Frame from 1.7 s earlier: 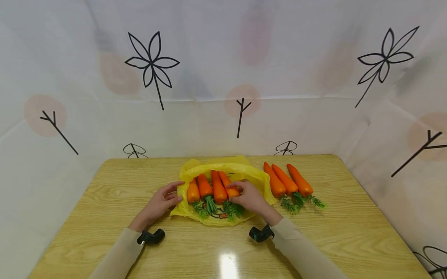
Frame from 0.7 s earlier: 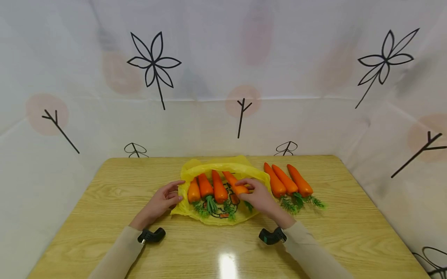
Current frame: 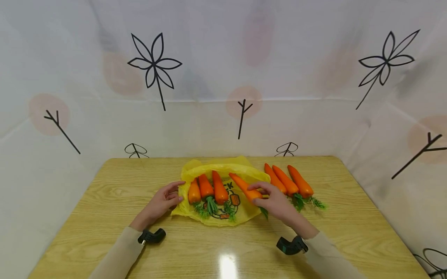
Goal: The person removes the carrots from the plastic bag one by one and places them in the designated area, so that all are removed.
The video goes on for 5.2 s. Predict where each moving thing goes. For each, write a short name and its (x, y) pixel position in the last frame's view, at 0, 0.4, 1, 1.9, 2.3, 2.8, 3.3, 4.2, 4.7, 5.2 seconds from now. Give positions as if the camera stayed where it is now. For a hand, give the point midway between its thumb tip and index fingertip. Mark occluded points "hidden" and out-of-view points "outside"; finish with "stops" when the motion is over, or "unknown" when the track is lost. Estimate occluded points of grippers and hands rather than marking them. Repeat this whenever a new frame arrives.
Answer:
orange carrot with green leaves: (248, 190) (261, 192) (282, 197) (312, 186) (319, 182) (316, 183) (313, 182) stops
right hand: (256, 196) (271, 200) (295, 203) (327, 192) (331, 186) (328, 187) (324, 186) (325, 186) (327, 182) (309, 183)

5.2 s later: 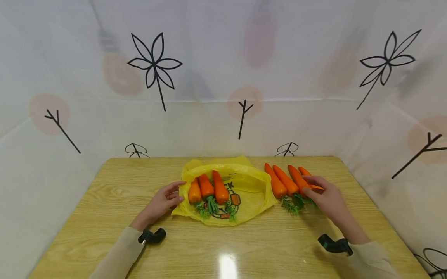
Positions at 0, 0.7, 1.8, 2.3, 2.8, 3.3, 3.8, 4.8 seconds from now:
red-orange carrot with green leaves: (220, 188) (220, 188) (220, 188) (220, 188) (220, 188) (219, 188) (222, 188) (229, 187)
right hand: (310, 183) (271, 195) (237, 195) (228, 195) (223, 193) (225, 191) (228, 191) (239, 190)

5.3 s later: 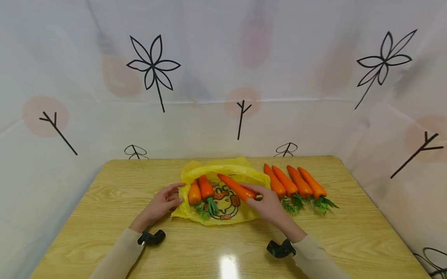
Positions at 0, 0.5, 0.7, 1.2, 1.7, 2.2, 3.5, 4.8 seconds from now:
red-orange carrot with green leaves: (239, 190) (252, 194) (256, 194) (273, 194) (288, 196) (305, 188) (331, 187) (324, 185)
right hand: (251, 193) (266, 198) (271, 199) (289, 200) (305, 200) (322, 193) (344, 189) (336, 191)

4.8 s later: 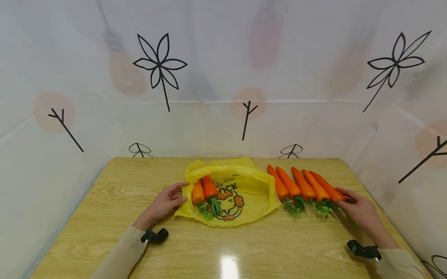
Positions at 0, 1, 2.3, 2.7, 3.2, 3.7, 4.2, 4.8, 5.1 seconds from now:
right hand: (342, 195) (340, 189) (272, 190) (252, 190) (239, 187) (225, 187) (219, 188) (213, 190) (213, 190)

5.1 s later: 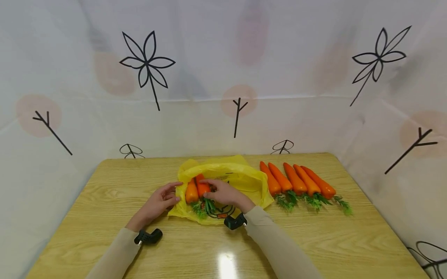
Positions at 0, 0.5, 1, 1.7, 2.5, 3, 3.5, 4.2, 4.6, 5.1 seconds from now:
red-orange carrot with green leaves: (203, 186) (204, 187) (206, 188) (203, 189) (206, 188) (208, 186) (215, 187) (231, 194) (244, 199) (262, 199)
right hand: (206, 188) (208, 189) (208, 192) (213, 189) (210, 191) (214, 189) (222, 190) (242, 199) (256, 204) (275, 204)

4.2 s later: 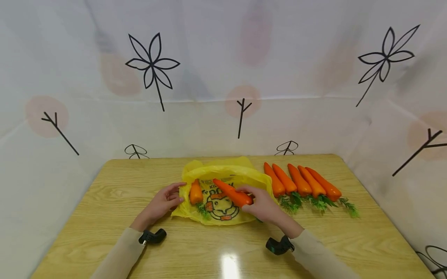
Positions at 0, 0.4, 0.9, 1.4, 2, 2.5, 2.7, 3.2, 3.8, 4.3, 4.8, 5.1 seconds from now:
red-orange carrot with green leaves: (235, 195) (248, 200) (266, 200) (286, 201) (312, 196) (332, 189) (339, 189) (348, 187) (347, 190) (343, 189) (340, 186) (340, 186)
right hand: (246, 200) (260, 206) (279, 206) (299, 207) (325, 203) (344, 194) (351, 193) (360, 191) (361, 194) (358, 193) stops

